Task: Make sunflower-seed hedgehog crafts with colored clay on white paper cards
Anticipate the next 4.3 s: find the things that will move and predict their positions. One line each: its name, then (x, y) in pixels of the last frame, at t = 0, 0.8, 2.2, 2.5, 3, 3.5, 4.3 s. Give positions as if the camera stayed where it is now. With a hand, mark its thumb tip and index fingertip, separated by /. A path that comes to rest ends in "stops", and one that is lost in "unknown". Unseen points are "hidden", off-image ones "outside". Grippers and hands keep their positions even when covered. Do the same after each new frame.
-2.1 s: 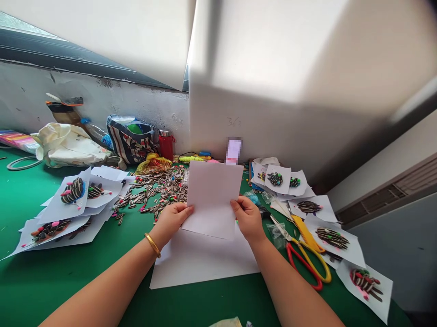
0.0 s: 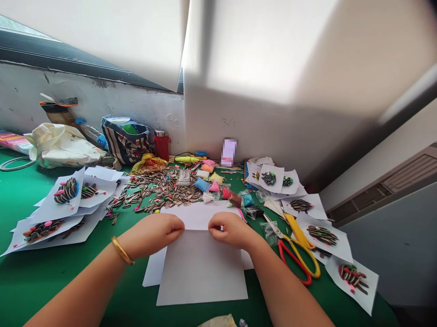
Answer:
small white paper sheet: (202, 267) (191, 253) (212, 182) (211, 190) (195, 189) (186, 187) (182, 185)
red and yellow scissors: (292, 250) (292, 250) (292, 250) (292, 250) (284, 243) (288, 237) (228, 277)
left hand: (181, 230)/(179, 240) (187, 218)/(184, 226) (179, 196)/(185, 194) (203, 202)/(205, 195) (188, 199)/(190, 194) (181, 196)/(185, 190) (177, 196)/(181, 190)
right hand: (215, 231)/(211, 235) (222, 223)/(217, 227) (235, 197)/(231, 190) (228, 211)/(221, 199) (295, 256)/(288, 238) (289, 242)/(287, 232) (246, 275)/(216, 261)

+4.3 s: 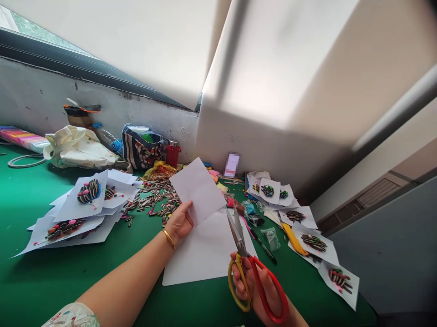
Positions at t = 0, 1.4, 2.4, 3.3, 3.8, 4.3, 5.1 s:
small white paper sheet: (198, 191) (204, 194) (212, 201) (217, 206) (219, 207) (221, 210) (224, 213)
red and yellow scissors: (249, 268) (252, 262) (253, 262) (256, 259) (259, 258) (258, 259) (259, 255)
left hand: (194, 200)/(196, 196) (199, 203)/(198, 201) (206, 207)/(204, 206) (208, 212)/(206, 211) (210, 214)/(209, 211) (211, 216)/(210, 213) (215, 220)/(216, 217)
right hand: (264, 265)/(235, 257) (269, 251)/(235, 249) (272, 252)/(238, 249) (272, 249)/(241, 247) (269, 249)/(245, 247) (272, 249)/(243, 248) (273, 246)/(246, 244)

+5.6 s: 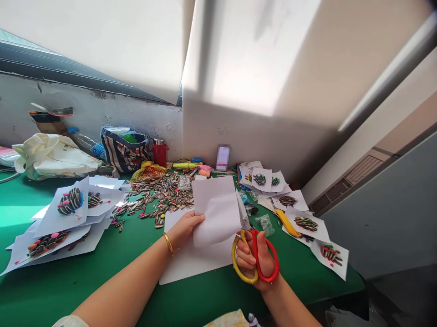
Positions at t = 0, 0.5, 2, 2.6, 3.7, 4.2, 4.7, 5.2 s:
small white paper sheet: (216, 211) (211, 205) (222, 220) (217, 208) (208, 234) (206, 235) (207, 236) (212, 214)
red and yellow scissors: (252, 243) (254, 251) (257, 231) (285, 239) stops
left hand: (209, 218)/(211, 216) (203, 212)/(204, 209) (213, 223)/(215, 222) (209, 215)/(210, 211) (184, 195)/(187, 196) (196, 217)/(202, 214) (197, 215)/(199, 217) (191, 202)/(192, 204)
right hand: (260, 230)/(246, 237) (266, 241)/(241, 243) (263, 215)/(247, 227) (285, 239)/(286, 232) (218, 217)/(219, 220) (213, 213)/(207, 211) (213, 214)/(205, 213) (243, 196)/(236, 189)

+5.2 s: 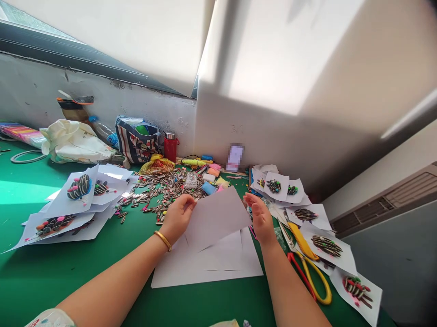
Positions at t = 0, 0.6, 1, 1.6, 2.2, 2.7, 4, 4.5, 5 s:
small white paper sheet: (216, 218) (212, 210) (225, 207) (215, 207) (213, 219) (211, 222) stops
left hand: (194, 203)/(195, 204) (194, 200)/(189, 203) (199, 203)/(199, 194) (198, 202)/(195, 203) (202, 205)/(200, 199) (203, 206)/(200, 207) (203, 206)/(200, 210) stops
right hand: (253, 204)/(246, 194) (245, 216)/(226, 198) (238, 205)/(236, 200) (247, 211)/(231, 194) (224, 223)/(225, 210) (225, 218)/(228, 210) (226, 216)/(227, 211) (227, 215)/(228, 212) (226, 218)/(227, 215)

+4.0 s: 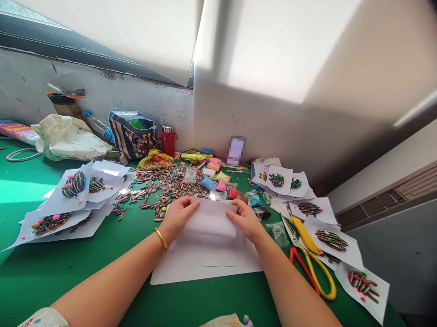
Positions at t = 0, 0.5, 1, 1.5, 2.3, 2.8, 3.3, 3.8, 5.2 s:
small white paper sheet: (211, 219) (211, 220) (210, 221) (210, 225) (214, 235) (214, 216) (217, 213) (216, 216) (219, 208)
left hand: (201, 202)/(199, 206) (201, 203)/(198, 206) (203, 203)/(197, 208) (206, 206)/(199, 211) (212, 215)/(204, 221) (214, 218)/(216, 209) (206, 207)/(203, 210) (201, 202)/(198, 213) (206, 206)/(202, 215)
right hand: (226, 212)/(227, 207) (227, 211)/(228, 207) (226, 213)/(227, 211) (228, 225)/(225, 222) (225, 221)/(221, 226) (227, 208)/(224, 211) (232, 205)/(228, 206) (228, 208)/(225, 210) (233, 206)/(230, 207)

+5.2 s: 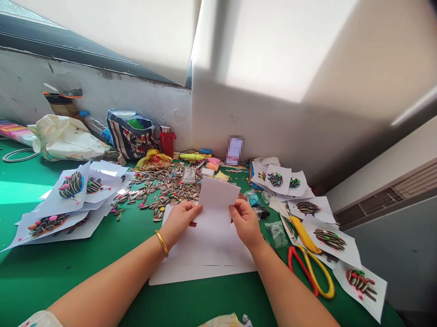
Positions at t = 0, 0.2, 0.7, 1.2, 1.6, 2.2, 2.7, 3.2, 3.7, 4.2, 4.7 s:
small white paper sheet: (217, 208) (221, 205) (211, 205) (209, 236) (211, 231) (212, 225) (218, 219) (216, 218) (209, 212) (220, 190) (200, 198)
red and yellow scissors: (305, 260) (305, 260) (305, 260) (305, 260) (305, 260) (305, 260) (305, 260) (305, 260) (305, 260) (305, 260) (291, 239)
left hand: (205, 206)/(201, 215) (208, 211)/(205, 218) (196, 198)/(198, 200) (206, 220)/(210, 224) (209, 222)/(211, 227) (205, 215)/(207, 217) (201, 210)/(205, 211) (201, 207)/(202, 200) (193, 198)/(193, 199) (206, 212)/(210, 201) (198, 204)/(199, 200)
right hand: (231, 205)/(228, 206) (234, 203)/(232, 203) (220, 214)/(218, 213) (221, 217)/(215, 213) (218, 221)/(214, 224) (227, 215)/(224, 205) (234, 209)/(229, 209) (236, 206)/(231, 207) (238, 205)/(235, 200) (231, 203)/(228, 209) (285, 242)/(284, 228)

